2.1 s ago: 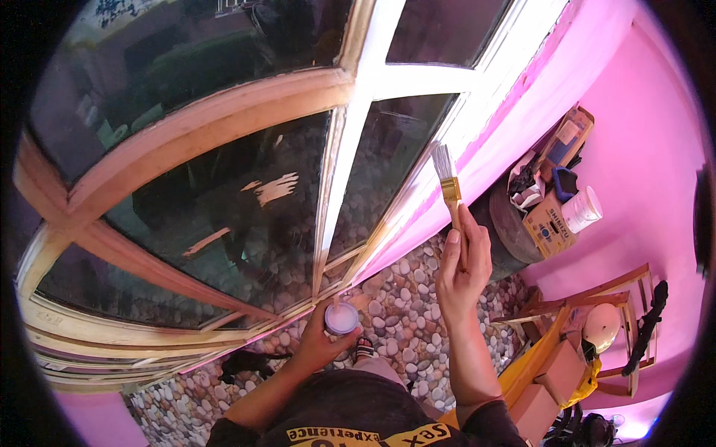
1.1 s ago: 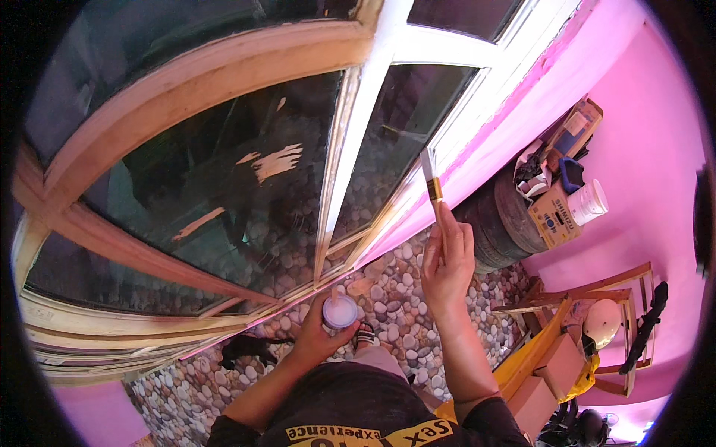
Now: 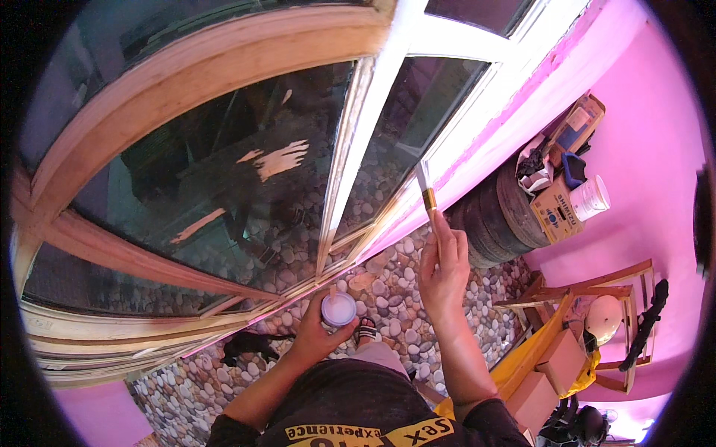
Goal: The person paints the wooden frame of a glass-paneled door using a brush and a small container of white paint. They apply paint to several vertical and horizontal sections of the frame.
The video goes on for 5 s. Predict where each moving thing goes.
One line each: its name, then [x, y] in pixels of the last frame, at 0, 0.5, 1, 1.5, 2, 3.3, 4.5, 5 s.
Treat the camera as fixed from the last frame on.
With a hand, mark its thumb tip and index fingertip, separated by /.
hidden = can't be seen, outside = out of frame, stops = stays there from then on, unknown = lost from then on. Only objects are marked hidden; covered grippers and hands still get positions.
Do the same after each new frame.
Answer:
wooden-handled paintbrush: [431, 201] [428, 201] [427, 202] [422, 206] [414, 217] [375, 311] [392, 302] [433, 240]
small paint container with stir stick: [338, 311] [336, 309] [336, 308] [335, 308] [337, 303] [349, 297] stops
left hand: [356, 323]/[337, 292] [355, 321]/[337, 292] [355, 321]/[337, 289] [353, 322]/[334, 287] [353, 315]/[335, 282] [363, 311]/[347, 276] stops
right hand: [434, 240]/[444, 210] [432, 240]/[441, 211] [430, 241]/[438, 211] [424, 246]/[432, 217] [419, 258]/[426, 227] [402, 330]/[405, 322] [428, 310]/[419, 307] [445, 274]/[443, 258]

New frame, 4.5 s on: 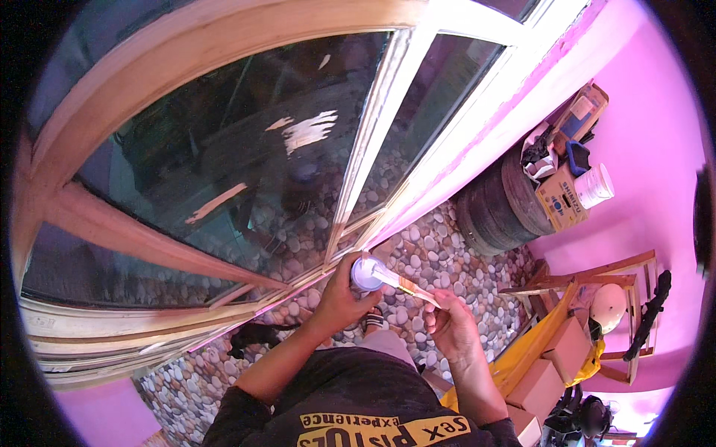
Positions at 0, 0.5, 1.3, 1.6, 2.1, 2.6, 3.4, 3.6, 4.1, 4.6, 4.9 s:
wooden-handled paintbrush: [407, 286] [448, 223] [477, 203] [476, 208] [451, 202] [442, 194] [426, 201] [430, 204] [423, 208] [420, 209] [416, 206]
small paint container with stir stick: [366, 275] [364, 279] [361, 302] [372, 301] [361, 315] [347, 322] [353, 327] [353, 329] [350, 333] stops
left hand: [383, 290]/[367, 256] [382, 294]/[363, 258] [378, 313]/[358, 282] [389, 313]/[375, 285] [378, 330]/[365, 294] [365, 335]/[351, 300] [370, 342]/[356, 307] [370, 343]/[357, 308] [367, 344]/[353, 313] stops
right hand: [443, 294]/[434, 291] [461, 257]/[457, 241] [494, 232]/[485, 215] [494, 234]/[484, 217] [456, 238]/[464, 221] [444, 229]/[452, 213] [428, 235]/[437, 219] [429, 237]/[439, 221] [422, 239]/[430, 226] stops

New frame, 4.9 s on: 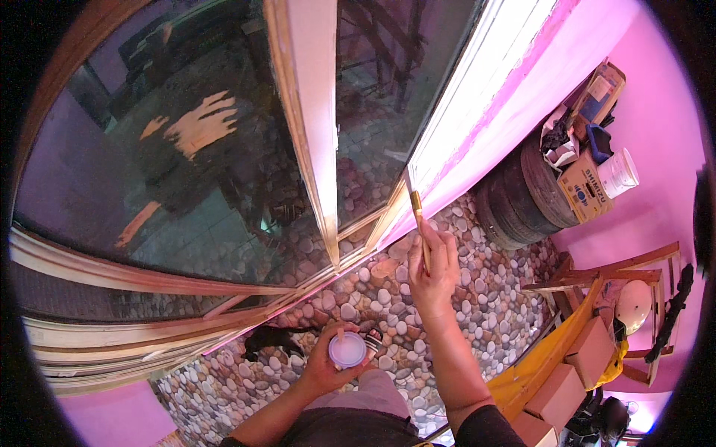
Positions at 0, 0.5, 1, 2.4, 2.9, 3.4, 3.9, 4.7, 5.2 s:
wooden-handled paintbrush: [416, 203] [412, 208] [444, 180] [450, 264] [423, 311] [432, 299] [447, 280] [431, 297] [414, 322]
small paint container with stir stick: [347, 350] [346, 350] [347, 350] [343, 334] [356, 301] [383, 287] [391, 282] [382, 296] [375, 304]
left hand: [367, 363]/[349, 329] [364, 361]/[348, 328] [369, 363]/[351, 328] [362, 348]/[349, 313] [378, 318]/[356, 280] [408, 297]/[376, 264] [417, 293]/[383, 262] [408, 307]/[372, 273] [407, 314]/[371, 278]
right hand: [421, 239]/[428, 224] [416, 244]/[423, 225] [445, 228]/[456, 210] [474, 295]/[472, 279] [471, 323]/[469, 311] [467, 293]/[463, 286] [482, 268]/[478, 265] [472, 285]/[469, 279] [444, 312]/[446, 301]

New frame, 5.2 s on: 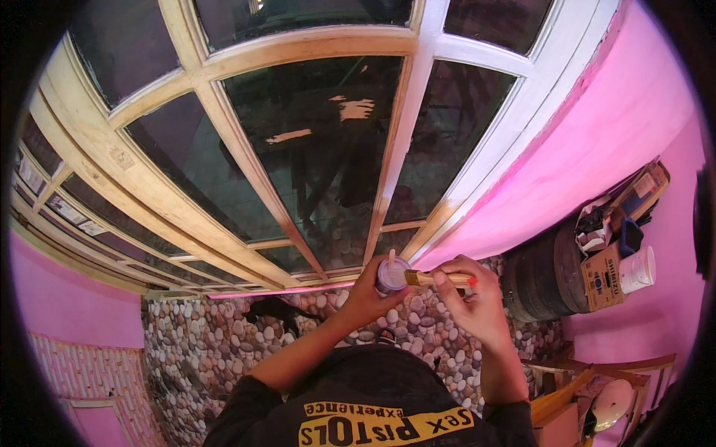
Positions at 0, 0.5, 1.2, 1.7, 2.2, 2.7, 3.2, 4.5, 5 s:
wooden-handled paintbrush: [416, 278] [420, 277] [447, 264] [454, 241] [458, 230] [461, 232] [468, 221] [458, 230] [460, 232]
small paint container with stir stick: [392, 277] [392, 277] [394, 270] [378, 283] [370, 288] [367, 291] [366, 293] stops
left hand: [411, 293]/[396, 258] [410, 292]/[394, 258] [410, 285]/[396, 253] [396, 296]/[378, 265] [390, 301]/[367, 270] [387, 305]/[364, 272] [384, 305]/[365, 275] [383, 311]/[363, 277] [385, 312]/[364, 278]
right hand: [438, 278]/[442, 273] [447, 273]/[447, 272] [483, 262]/[473, 263] [472, 254]/[468, 249] [473, 243]/[468, 237] [476, 245]/[472, 240] [484, 238]/[478, 232] [474, 241]/[468, 237] [475, 242]/[470, 238]

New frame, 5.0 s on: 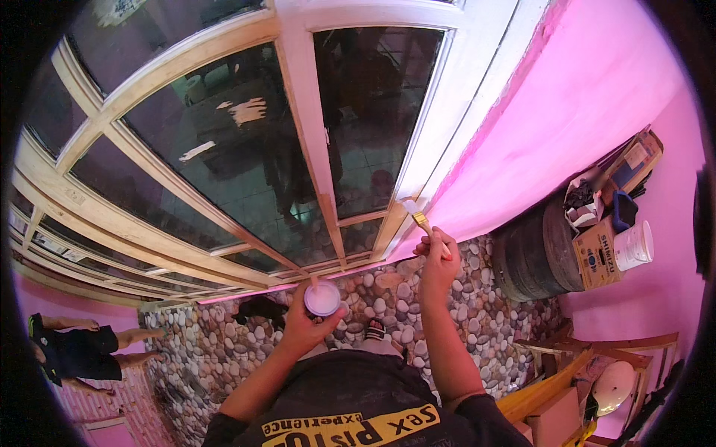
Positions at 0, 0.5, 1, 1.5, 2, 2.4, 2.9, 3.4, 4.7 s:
wooden-handled paintbrush: [422, 221] [423, 222] [429, 214] [432, 212] [432, 210] [432, 196] stops
right hand: [439, 232]/[433, 226] [442, 234]/[437, 229] [446, 227]/[441, 223] [448, 227]/[444, 220] [447, 226]/[443, 221] [447, 215]/[443, 209] [445, 214]/[440, 209] [446, 215]/[444, 208] [440, 222]/[441, 207]

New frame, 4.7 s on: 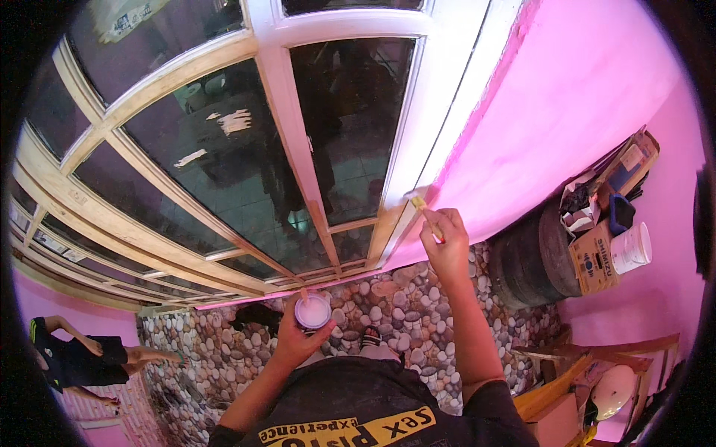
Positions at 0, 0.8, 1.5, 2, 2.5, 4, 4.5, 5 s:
wooden-handled paintbrush: [420, 205] [417, 218] [417, 259] [397, 274] [393, 268] [372, 291] [364, 290] [364, 289]
small paint container with stir stick: [312, 313] [323, 326] [320, 327] [313, 323] [343, 301] [363, 291] stops
left hand: [333, 325]/[310, 293] [347, 336]/[321, 307] [341, 335]/[319, 308] [331, 328]/[310, 307] [357, 307]/[344, 289] [370, 298]/[360, 282] stops
right hand: [427, 227]/[428, 213] [425, 234]/[426, 220] [435, 272]/[435, 265] [418, 273]/[415, 273] [412, 269]/[410, 267] [382, 288]/[383, 286] [370, 287]/[372, 285] [369, 285]/[372, 283]

